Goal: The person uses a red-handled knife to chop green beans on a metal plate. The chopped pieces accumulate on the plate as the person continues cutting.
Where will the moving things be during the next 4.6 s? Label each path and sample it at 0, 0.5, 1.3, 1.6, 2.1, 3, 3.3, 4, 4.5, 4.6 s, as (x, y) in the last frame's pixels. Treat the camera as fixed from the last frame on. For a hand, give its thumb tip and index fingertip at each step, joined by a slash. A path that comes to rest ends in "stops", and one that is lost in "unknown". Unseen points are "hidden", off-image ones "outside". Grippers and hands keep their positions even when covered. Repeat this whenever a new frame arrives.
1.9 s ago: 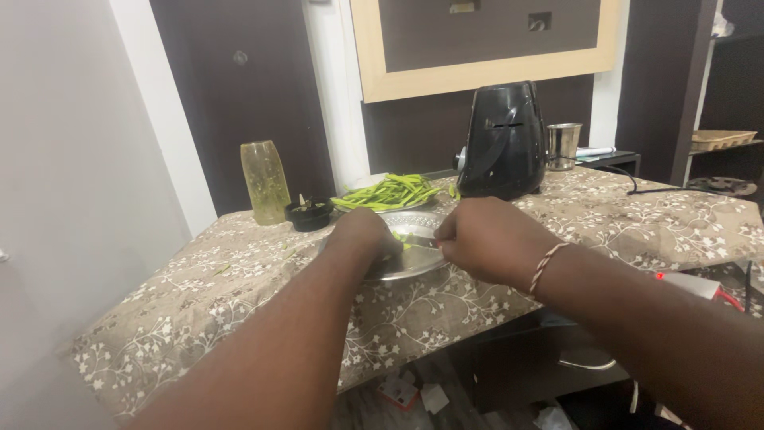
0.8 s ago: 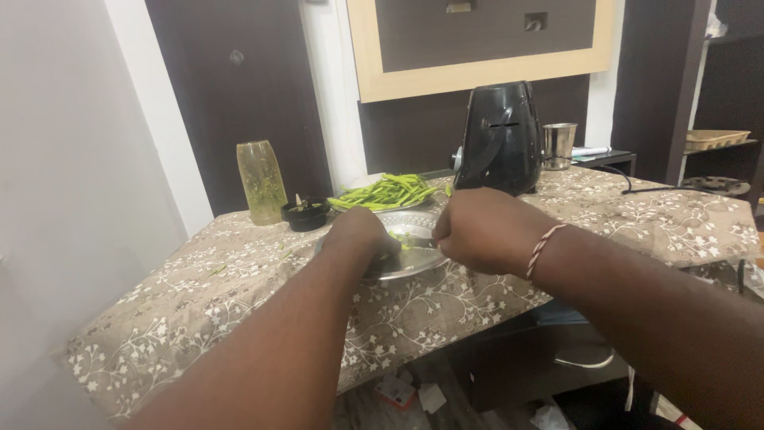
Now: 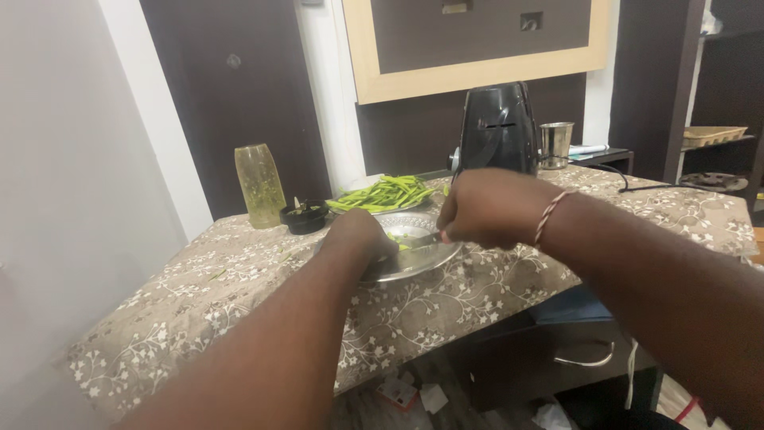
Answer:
red-handled knife: (430, 239) (426, 211) (418, 169) (405, 182) (433, 224) (413, 245) (411, 245) (400, 252) (411, 253) (416, 249)
green bean pod: (400, 244) (377, 218) (395, 201) (403, 214) (390, 241) (387, 247) (387, 250) (369, 262) stops
left hand: (392, 251)/(371, 244) (372, 201)/(365, 219) (374, 202)/(372, 199) (406, 220)/(394, 205) (384, 258)/(382, 248) (371, 251)/(362, 253) (377, 257)/(358, 250) stops
right hand: (450, 235)/(448, 237) (451, 214)/(448, 213) (421, 207)/(424, 212) (418, 216)/(415, 219) (441, 229)/(440, 218) (435, 248)/(425, 243) (427, 251)/(421, 245) (425, 253)/(419, 264) (439, 248)/(429, 251) (441, 248)/(433, 248)

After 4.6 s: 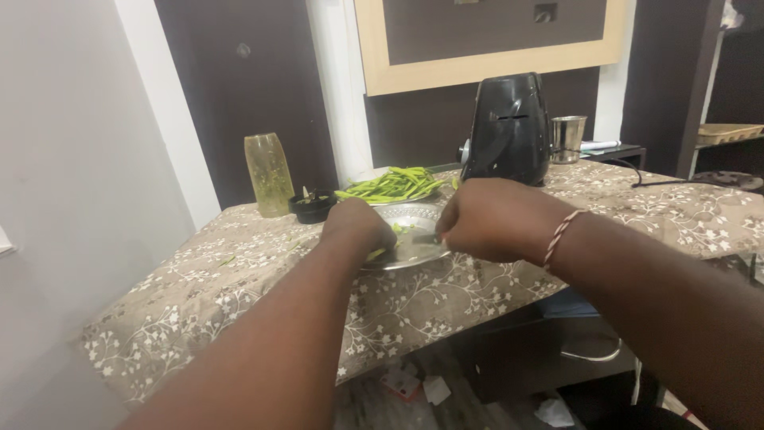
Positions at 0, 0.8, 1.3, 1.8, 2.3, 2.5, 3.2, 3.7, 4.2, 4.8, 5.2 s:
red-handled knife: (430, 239) (422, 192) (429, 173) (432, 192) (430, 199) stops
green bean pod: (377, 253) (379, 254) (390, 230) (395, 236) (394, 235) (394, 235) (392, 234) stops
left hand: (388, 248)/(368, 234) (396, 252)/(370, 234) (414, 208)/(408, 208) (421, 215)/(421, 216) (419, 211)/(421, 219) (417, 210)/(422, 216) (420, 215)/(420, 218) (421, 215)/(416, 222) (414, 210)/(414, 219) (411, 202)/(412, 210) (415, 209)/(407, 219)
right hand: (456, 238)/(447, 239) (446, 196)/(438, 190) (438, 191)/(435, 189) (429, 210)/(431, 194) (428, 215)/(427, 206) (427, 214)/(426, 208) (424, 216)/(426, 208) (424, 214)/(428, 211) (423, 213)/(426, 214) (420, 213)/(427, 214) (420, 212)/(429, 205)

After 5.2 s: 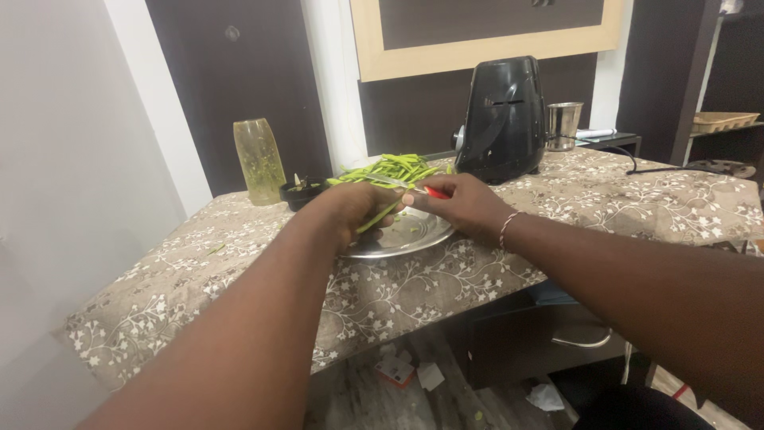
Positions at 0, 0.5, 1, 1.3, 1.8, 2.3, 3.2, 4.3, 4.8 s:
red-handled knife: (418, 188) (427, 172) (430, 178) (427, 182) (424, 187) (426, 169) (459, 166) (428, 178) (435, 173)
green bean pod: (378, 217) (392, 226) (394, 230) (395, 231) (412, 228) (396, 212) (419, 189) hidden (340, 216)
left hand: (403, 198)/(395, 208) (407, 199)/(407, 209) (408, 206)/(406, 216) (410, 207)/(409, 217) (416, 207)/(405, 221) (381, 193)/(381, 200) (419, 190)/(409, 202) (346, 195)/(337, 206) (356, 190)/(351, 186)
right hand: (408, 200)/(418, 194) (422, 197)/(417, 191) (425, 203)/(420, 201) (423, 209)/(422, 210) (420, 201)/(425, 212) (428, 191)/(422, 201) (426, 187)/(424, 187) (419, 202)/(416, 204) (421, 198)/(423, 201)

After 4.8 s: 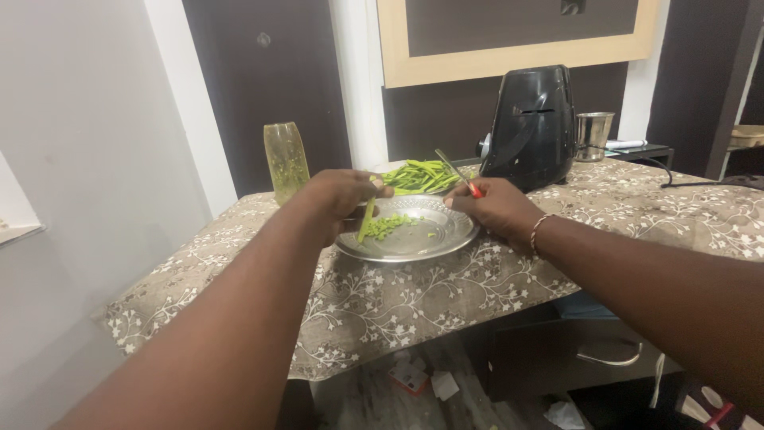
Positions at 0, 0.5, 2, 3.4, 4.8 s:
red-handled knife: (463, 179) (472, 173) (436, 148) (440, 204) (432, 236)
green bean pod: (366, 219) (410, 197) (415, 195) (394, 234) (398, 237)
left hand: (383, 193)/(378, 189) (394, 176)/(389, 180) (389, 165)/(390, 170) (383, 242)/(385, 235) (393, 239)/(363, 223)
right hand: (448, 204)/(449, 207) (453, 182)/(451, 187) (406, 179)/(405, 177) (457, 211)/(450, 196) (460, 233)/(443, 233)

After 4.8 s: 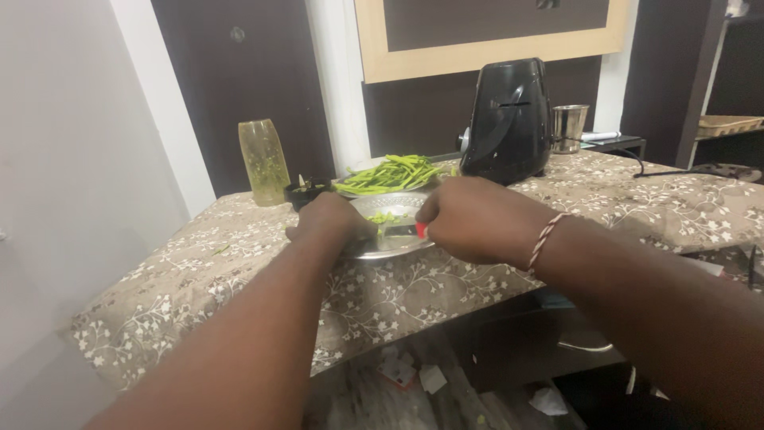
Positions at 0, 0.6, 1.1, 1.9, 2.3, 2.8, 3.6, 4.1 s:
red-handled knife: (411, 231) (410, 217) (401, 231) (414, 212) (408, 216) (402, 227) (423, 211) (412, 195)
left hand: (374, 235)/(343, 220) (372, 238)/(344, 226) (377, 237)/(346, 222) (366, 238)/(363, 234) (374, 234)/(368, 226) (376, 237)/(363, 229) (380, 235)/(349, 218) (377, 231)/(368, 225)
right hand: (439, 227)/(422, 228) (434, 216)/(423, 212) (422, 234)/(407, 231) (433, 215)/(420, 210) (427, 219)/(416, 213) (424, 233)/(409, 236) (443, 210)/(431, 200) (422, 196)/(422, 189)

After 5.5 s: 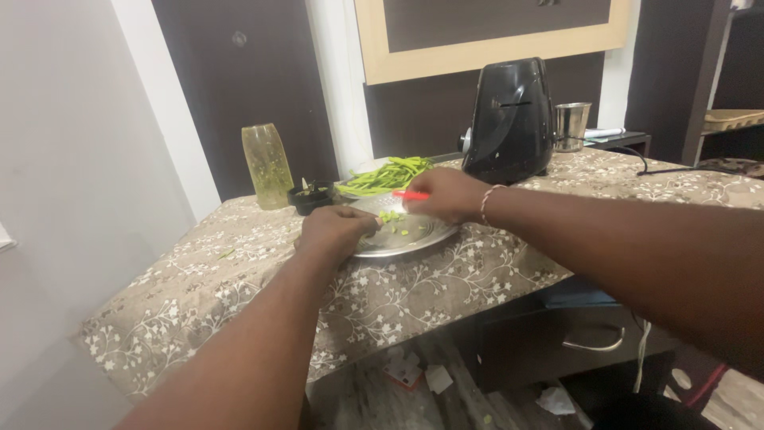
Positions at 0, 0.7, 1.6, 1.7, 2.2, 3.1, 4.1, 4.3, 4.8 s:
red-handled knife: (403, 195) (474, 146) (450, 171) (450, 170) (453, 167) (409, 220) (394, 217) (373, 222) (266, 233)
round metal cutting plate: (394, 225) (401, 220) (397, 227) (395, 225) (395, 226) (388, 222) (372, 225) (348, 231) (229, 253)
left hand: (375, 225)/(372, 227) (374, 225)/(375, 219) (366, 229)/(357, 225) (365, 230)/(358, 225) (368, 229)/(359, 230) (373, 237)/(355, 234) (350, 238)/(338, 238) (318, 239)/(309, 239) (193, 262)/(177, 269)
right hand: (407, 209)/(413, 203) (470, 172)/(476, 182) (462, 181)/(463, 185) (463, 180)/(464, 184) (466, 180)/(466, 180) (436, 229)/(418, 215) (418, 227)/(406, 213) (391, 233)/(379, 218) (286, 240)/(274, 224)

